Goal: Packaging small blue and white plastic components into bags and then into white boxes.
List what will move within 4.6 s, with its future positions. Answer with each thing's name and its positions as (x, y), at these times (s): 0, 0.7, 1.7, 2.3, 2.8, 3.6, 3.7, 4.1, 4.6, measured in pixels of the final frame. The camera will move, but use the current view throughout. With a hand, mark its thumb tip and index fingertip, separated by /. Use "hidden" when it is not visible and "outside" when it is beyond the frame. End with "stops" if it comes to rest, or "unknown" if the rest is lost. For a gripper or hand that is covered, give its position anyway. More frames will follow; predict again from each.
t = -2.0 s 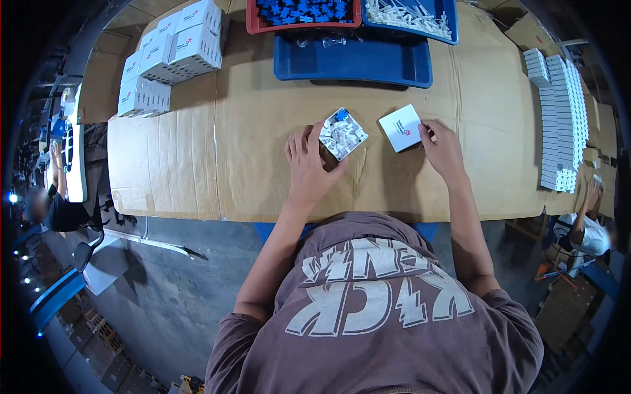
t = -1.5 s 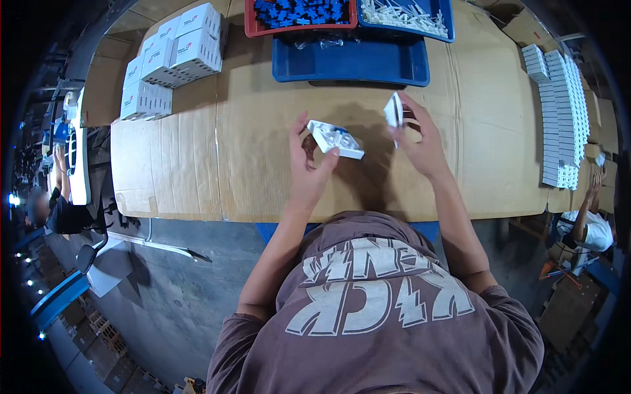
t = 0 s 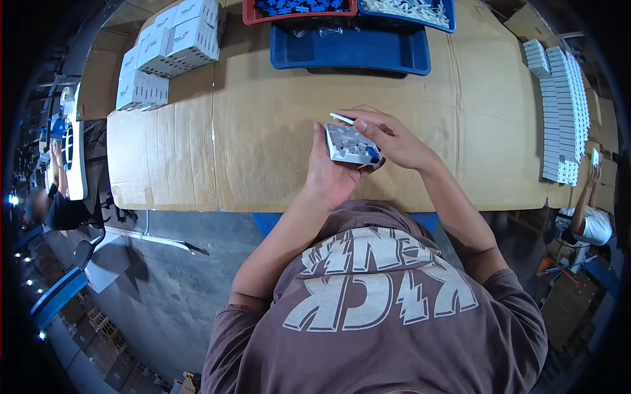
white plastic box base with blue connector: (352, 146) (356, 149) (357, 155) (345, 162) (355, 154) (368, 133) (368, 135) (340, 121) (376, 133)
white box lid with logo: (343, 118) (341, 127) (343, 133) (354, 155) (363, 151) (373, 147) (372, 148) (346, 131) (375, 147)
left hand: (319, 124)/(358, 120) (324, 127)/(361, 123) (331, 133)/(363, 131) (325, 135)/(356, 133) (339, 123)/(363, 123) (366, 147)/(366, 135) (367, 150)/(366, 135) (333, 135)/(337, 121) (363, 148)/(348, 112)
right hand: (356, 124)/(337, 118) (349, 130)/(336, 126) (350, 135)/(340, 137) (355, 162)/(341, 133) (360, 159)/(351, 116) (381, 140)/(373, 118) (384, 137)/(378, 119) (367, 141)/(366, 124) (369, 146)/(378, 117)

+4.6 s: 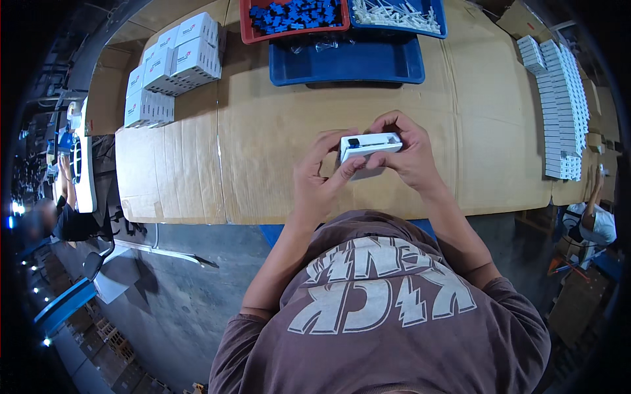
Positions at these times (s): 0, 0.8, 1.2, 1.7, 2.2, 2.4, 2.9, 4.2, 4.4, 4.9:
white plastic box base with blue connector: (371, 144) (363, 151) (363, 152) (363, 152) (364, 153) (364, 151) (365, 145) (364, 153) (365, 162) (368, 159)
white box lid with logo: (371, 158) (363, 162) (364, 163) (364, 163) (366, 164) (365, 162) (367, 156) (364, 164) (366, 173) (368, 168)
left hand: (359, 160)/(342, 126) (357, 169)/(344, 142) (360, 171)/(345, 141) (357, 173)/(345, 143) (360, 172)/(348, 145) (357, 171)/(347, 144) (365, 162)/(349, 132) (366, 174)/(349, 137) (365, 182)/(351, 150) (369, 185)/(353, 142)
right hand: (364, 158)/(372, 129) (374, 171)/(370, 140) (374, 171)/(371, 142) (376, 174)/(371, 142) (377, 170)/(373, 142) (376, 170)/(372, 142) (380, 160)/(376, 134) (380, 172)/(380, 139) (379, 182)/(377, 149) (381, 176)/(380, 147)

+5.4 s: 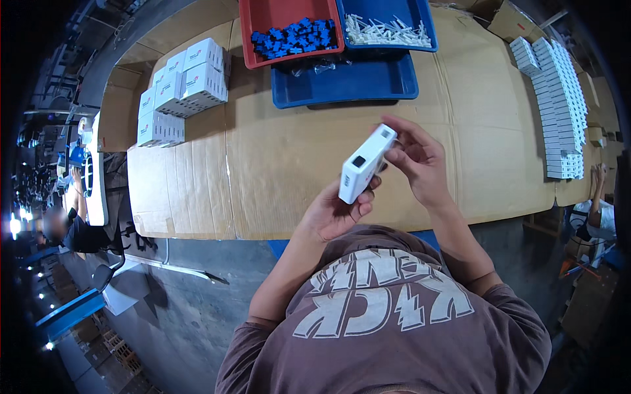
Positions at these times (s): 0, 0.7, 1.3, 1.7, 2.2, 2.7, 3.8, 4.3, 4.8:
white plastic box base with blue connector: (365, 162) (396, 141) (539, 164) (590, 175) (588, 146) (572, 136) hidden hidden hidden
white box lid with logo: (373, 168) (402, 145) (539, 160) (591, 174) (587, 144) (571, 134) hidden hidden hidden
white plastic box with logo: (199, 52) (199, 52) (199, 52) (199, 52) (199, 52) (199, 52) (199, 52) (199, 52) (221, 45)
left hand: (344, 169)/(375, 167) (372, 185)/(361, 155) (392, 187)/(396, 173) (406, 185)/(409, 171) (405, 186)/(407, 170) (405, 186)/(407, 171) (369, 162)/(366, 151) (245, 184)/(227, 180) (251, 185)/(229, 181)
right hand: (388, 153)/(385, 122) (383, 178)/(412, 113) (535, 164)/(554, 166) (591, 171)/(593, 181) (591, 141)/(593, 145) (584, 124)/(577, 128) (430, 145)/(428, 135) (250, 32)/(250, 26) (191, 58)/(209, 45)

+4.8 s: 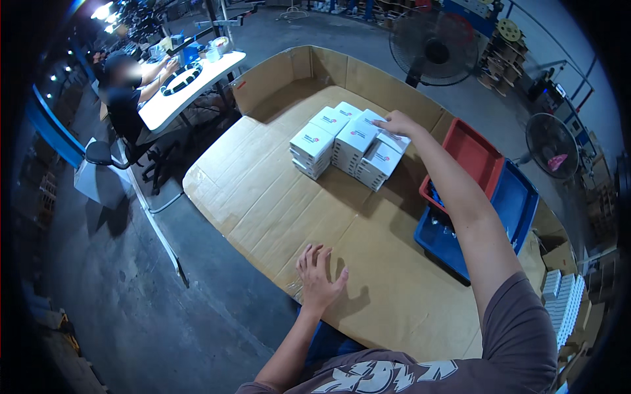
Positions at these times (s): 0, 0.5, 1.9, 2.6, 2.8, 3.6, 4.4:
white plastic box with logo: (393, 138) (390, 85) (441, 319) (443, 315) (442, 315) (438, 312) (434, 305)
left hand: (342, 270)/(328, 252) (343, 270)/(328, 252) (448, 312)/(445, 317) (450, 311)/(448, 312) (450, 310)/(448, 310) (442, 306)/(444, 308) (448, 307)/(444, 285)
right hand: (371, 123)/(386, 128) (391, 92)/(401, 87) (440, 340)/(463, 307) (445, 336)/(461, 306) (447, 335)/(458, 305) (449, 334)/(454, 303) (440, 325)/(444, 308)

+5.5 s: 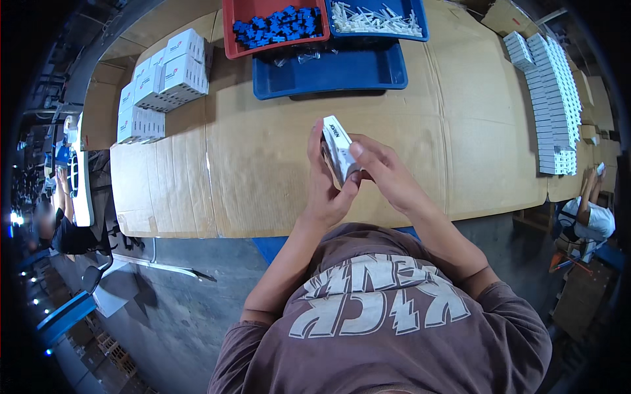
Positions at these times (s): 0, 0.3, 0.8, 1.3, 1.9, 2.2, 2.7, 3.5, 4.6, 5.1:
white plastic box with logo: (339, 149) (332, 150) (335, 163) (337, 166) (324, 152) (345, 163) (348, 168) (329, 152) (327, 150) (330, 147)
left hand: (355, 171)/(318, 121) (347, 173)/(317, 121) (337, 188)/(329, 133) (330, 192)/(332, 135) (318, 168)/(308, 126) (319, 151)/(344, 138) (326, 151)/(354, 144) (313, 141)/(330, 133) (324, 149)/(307, 127) (325, 150)/(319, 121)
right hand: (347, 154)/(339, 141) (334, 169)/(334, 139) (341, 171)/(335, 145) (348, 170)/(337, 151) (346, 172)/(340, 141) (348, 190)/(347, 134) (345, 201)/(344, 142) (352, 171)/(340, 136) (356, 160)/(342, 142) (338, 166)/(336, 136)

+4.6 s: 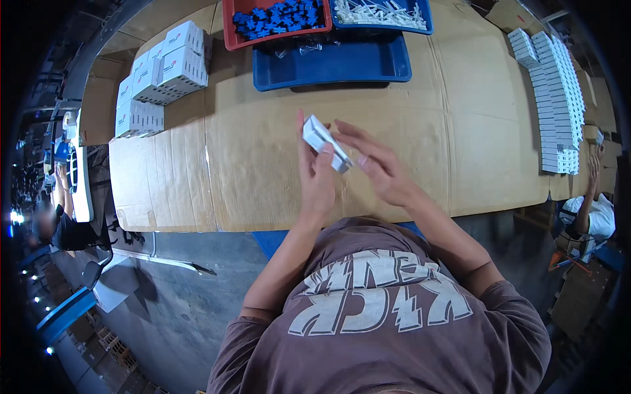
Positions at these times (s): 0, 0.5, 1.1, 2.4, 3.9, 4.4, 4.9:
white plastic box with logo: (326, 144) (330, 140) (330, 142) (342, 148) (318, 145) (346, 161) (346, 160)
left hand: (323, 143)/(305, 120) (324, 144)/(317, 115) (320, 152)/(319, 116) (354, 173)/(328, 121) (300, 156)/(302, 120) (318, 142)/(350, 135) (323, 143)/(349, 137)
right hand: (356, 154)/(341, 135) (337, 161)/(336, 129) (344, 172)/(340, 136) (356, 137)/(345, 136) (339, 173)/(334, 132) (344, 187)/(335, 136) (353, 187)/(340, 135)

